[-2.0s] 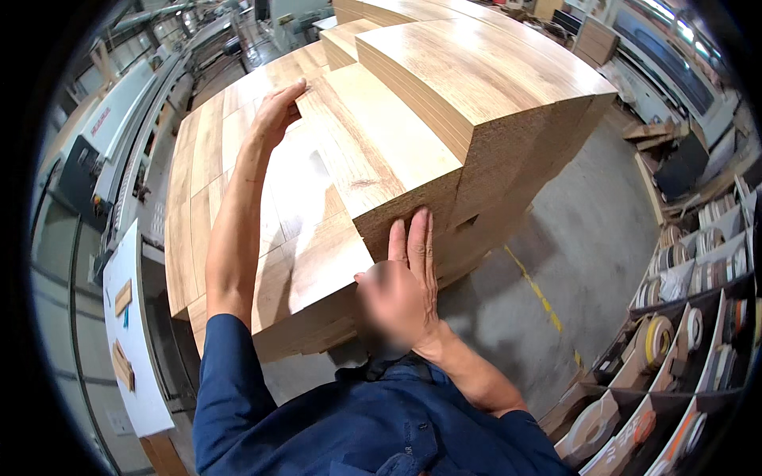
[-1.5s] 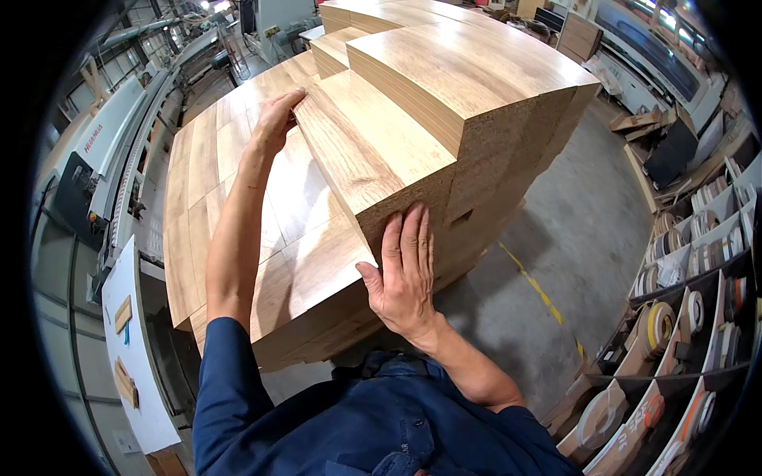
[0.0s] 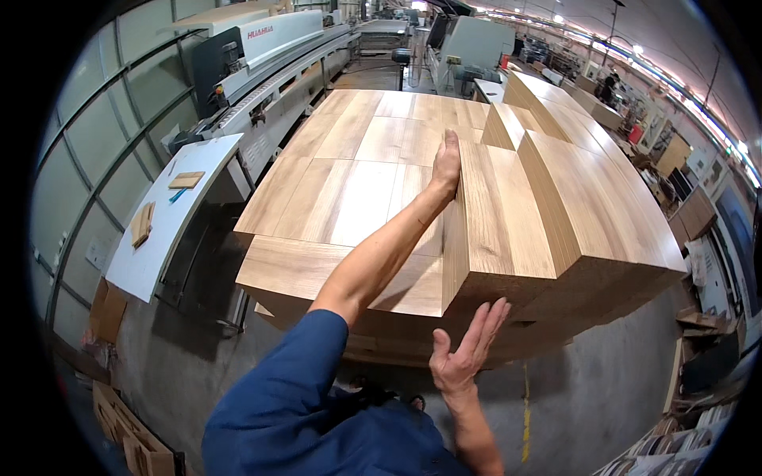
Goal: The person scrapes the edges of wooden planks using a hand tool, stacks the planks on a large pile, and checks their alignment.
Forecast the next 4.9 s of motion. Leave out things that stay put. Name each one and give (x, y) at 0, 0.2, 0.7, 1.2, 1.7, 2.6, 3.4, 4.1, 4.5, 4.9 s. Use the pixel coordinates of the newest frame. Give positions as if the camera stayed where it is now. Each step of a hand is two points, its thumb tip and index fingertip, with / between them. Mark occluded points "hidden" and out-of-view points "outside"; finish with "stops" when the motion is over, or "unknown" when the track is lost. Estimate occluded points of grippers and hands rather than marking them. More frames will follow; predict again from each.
blue utility knife: (177, 195) (177, 195) (177, 195) (177, 195) (177, 195) (177, 195) (177, 195) (161, 203) (162, 227) (163, 223)
short wood-grain plank: (145, 223) (145, 223) (145, 223) (145, 223) (145, 223) (152, 208) (177, 207) stops
left hand: (448, 133)/(463, 138) (424, 169)/(432, 170) (225, 327)/(227, 319) (208, 357)/(210, 352) (174, 265)/(169, 263) (156, 244)/(148, 229) (166, 212)/(167, 212) (162, 214)/(162, 215) (162, 226)/(165, 228) (160, 222)/(165, 222)
right hand: (438, 330)/(487, 304) (396, 365)/(420, 336) (275, 375)/(269, 360) (185, 331)/(182, 321) (189, 256)/(192, 254) (180, 199)/(190, 189) (197, 189)/(194, 187) (188, 206)/(188, 204) stops

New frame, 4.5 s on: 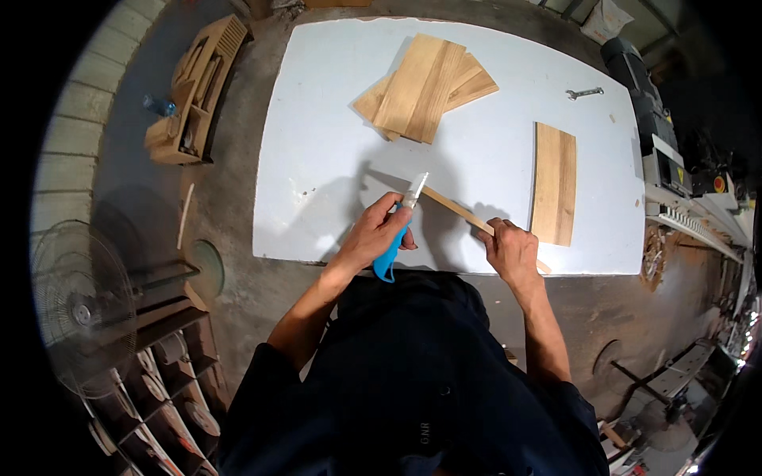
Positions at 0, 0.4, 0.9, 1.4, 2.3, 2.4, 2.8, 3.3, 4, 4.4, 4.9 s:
blue utility knife: (395, 236) (403, 240) (413, 239) (417, 232) (402, 233) (400, 231) (399, 231) (412, 230) (402, 236) (425, 254) (484, 261)
short wood-grain plank: (476, 224) (476, 223) (478, 219) (478, 214) (481, 216) (482, 215) (484, 215) (492, 215) (495, 221) (493, 226) (485, 212)
thin edge banding strip: hidden hidden hidden hidden hidden hidden hidden hidden hidden (437, 198) (492, 258)
left hand: (407, 215)/(412, 210) (415, 204)/(424, 205) (420, 199)/(429, 207) (422, 191)/(429, 205) (421, 195)/(421, 208) (420, 194)/(420, 207) (419, 196)/(418, 210) (424, 176)/(420, 205) (422, 177)/(415, 211) (448, 196)/(439, 230) (487, 264)/(470, 257)
right hand: (484, 233)/(493, 232) (486, 233)/(495, 230) (485, 232)/(496, 230) (486, 233)/(495, 233) (482, 232)/(492, 235) (482, 232)/(492, 234) (481, 231)/(490, 235) (482, 237)/(483, 234) (479, 237)/(480, 231) (483, 238)/(480, 234) (468, 227)/(481, 225)

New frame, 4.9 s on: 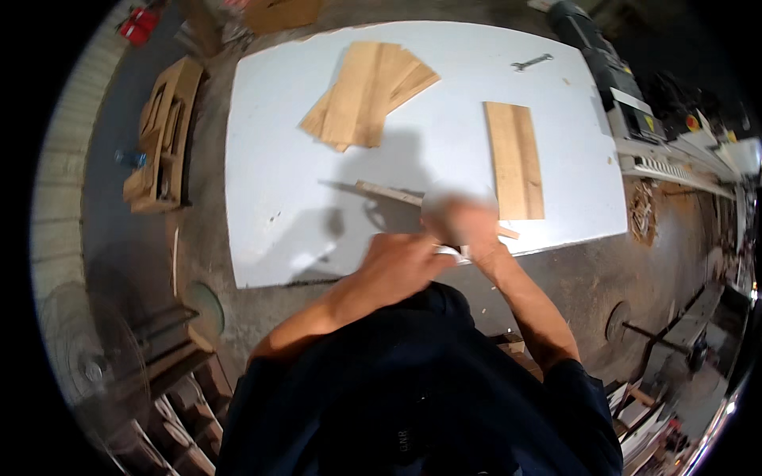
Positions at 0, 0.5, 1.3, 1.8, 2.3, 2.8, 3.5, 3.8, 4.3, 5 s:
blue utility knife: (443, 251) (298, 226) (298, 226) (298, 226) (298, 226) (298, 226) (298, 226) (298, 226) hidden hidden
short wood-grain plank: (423, 203) (461, 199) (487, 196) (526, 165) (526, 165) (526, 165) (526, 165) (526, 165) hidden hidden
short wood-grain plank: (361, 94) (361, 94) (361, 94) (361, 94) (355, 96) (447, 204) (448, 201) (479, 170) (495, 159) (495, 159)
short wood-grain plank: hidden hidden hidden hidden hidden (356, 98) (356, 98) (356, 98) (359, 91) (392, 179)
thin edge banding strip: (452, 246) (433, 254) (696, 360) (664, 322) (613, 275) (546, 225) (528, 239) (527, 228) (524, 209) (517, 175)
left hand: (447, 253)/(431, 250) (395, 213)/(393, 194) (417, 200)/(407, 188) (461, 156)/(444, 134) (376, 140)/(346, 103) (397, 223)/(418, 206) (379, 196)/(373, 176) (426, 200)/(428, 191) (357, 138)/(328, 104) (334, 187)/(348, 167)
right hand: (430, 221)/(444, 216) (413, 213)/(425, 211) (714, 359)/(698, 359) (576, 300)/(562, 295) (561, 273)/(554, 272) (522, 218)/(524, 198) (517, 220)/(511, 214) (564, 189)/(555, 186) (526, 273)/(523, 265) (444, 183)/(458, 147)

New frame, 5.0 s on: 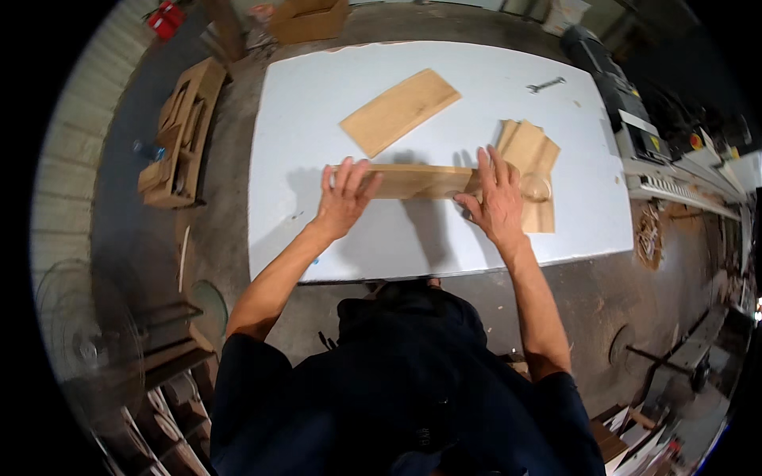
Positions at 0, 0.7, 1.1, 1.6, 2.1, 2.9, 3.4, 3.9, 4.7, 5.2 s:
blue utility knife: hidden (324, 221) (355, 234) (365, 251) (370, 254) (364, 250) (339, 240) (351, 245) (375, 274) (351, 249)
short wood-grain plank: (423, 182) (412, 212) (415, 215) (417, 216) (416, 218) (416, 219) (419, 217) (418, 219) (418, 224) (415, 217)
thin edge banding strip: (535, 188) (503, 201) (475, 192) (471, 193) (470, 194) (467, 198) (468, 199) (468, 198) (468, 199) (470, 193)
thin edge banding strip: hidden hidden hidden hidden hidden hidden hidden hidden (390, 207) (443, 223)
left hand: (360, 190)/(377, 171) (331, 230)/(324, 220) (356, 209)/(365, 215) (366, 210)/(377, 218) (366, 213)/(377, 222) (366, 209)/(373, 221) (360, 208)/(358, 223) (366, 208)/(367, 222) (404, 210)/(400, 244) (365, 217)/(365, 229)
right hand: (466, 193)/(482, 160) (454, 227)/(464, 220) (428, 226)/(435, 212) (424, 226)/(439, 224) (424, 229)/(435, 225) (422, 232)/(435, 231) (421, 233)/(433, 229) (420, 232)/(433, 229) (426, 237)/(428, 234) (419, 218)/(426, 216)

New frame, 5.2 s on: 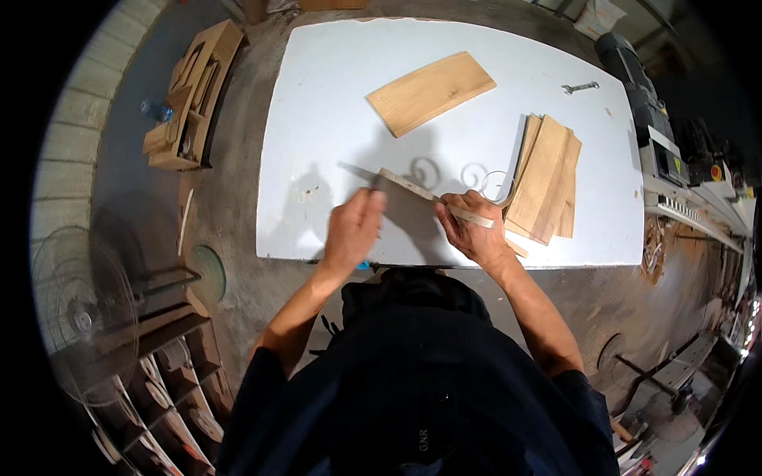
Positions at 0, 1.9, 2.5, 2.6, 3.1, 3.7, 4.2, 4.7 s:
blue utility knife: (367, 232) hidden (350, 225) stops
short wood-grain plank: (441, 207) (543, 270) (476, 178) (504, 178) (540, 171) stops
thin edge banding strip: (498, 188) (636, 297) hidden hidden hidden hidden hidden hidden
thin edge banding strip: (467, 215) (610, 308) (610, 355) (604, 331) (546, 262) (429, 272) hidden hidden
left hand: (387, 201)/(384, 213) (481, 252)/(478, 253) (430, 183)/(426, 170) (473, 184)/(470, 173) (532, 260)/(536, 238) (437, 247)/(436, 256) (409, 52)/(380, 29) (408, 144)/(407, 89)
right hand: (442, 207)/(449, 206) (659, 320)/(653, 323) (632, 361)/(624, 365) (629, 329)/(619, 337) (589, 234)/(575, 254) (534, 252)/(512, 268) (500, 280)/(486, 290) (493, 268)/(486, 277)

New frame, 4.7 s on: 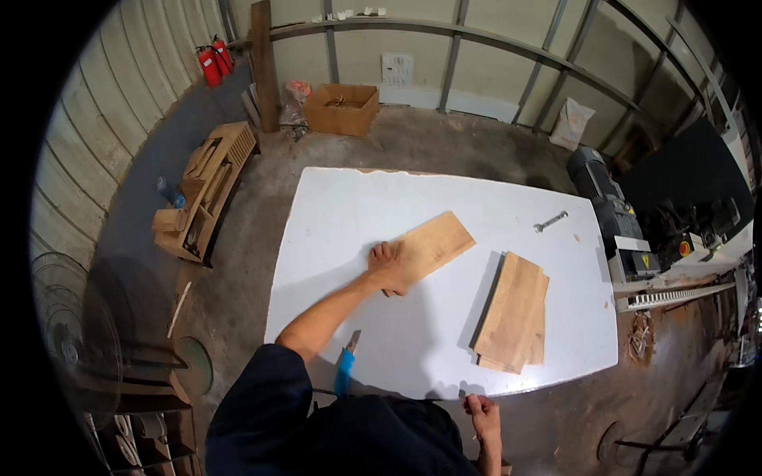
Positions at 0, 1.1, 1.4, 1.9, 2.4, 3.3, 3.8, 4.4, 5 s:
blue utility knife: (346, 363) (351, 350) (357, 368) (366, 375) (375, 376) (356, 372) (371, 375) (369, 377) (450, 387)
short wood-grain plank: (425, 249) (424, 358) (428, 360) (426, 360) (426, 359) (423, 362) (424, 364) (427, 366) (422, 361)
thin edge banding strip: hidden hidden hidden hidden hidden hidden hidden (404, 352) (434, 370)
left hand: (396, 292)/(397, 241) (355, 355)/(346, 342) (367, 343)/(370, 348) (374, 339)/(381, 345) (378, 336)/(386, 347) (375, 338)/(374, 352) (377, 340)/(380, 355) (381, 332)/(379, 358) (451, 393)/(431, 398)
right hand: (472, 395)/(466, 402) (434, 362)/(440, 358) (433, 363)/(440, 353) (432, 363)/(442, 363) (431, 363)/(442, 365) (428, 366)/(436, 369) (425, 367)/(437, 370) (423, 367)/(437, 369) (424, 363)/(435, 360)

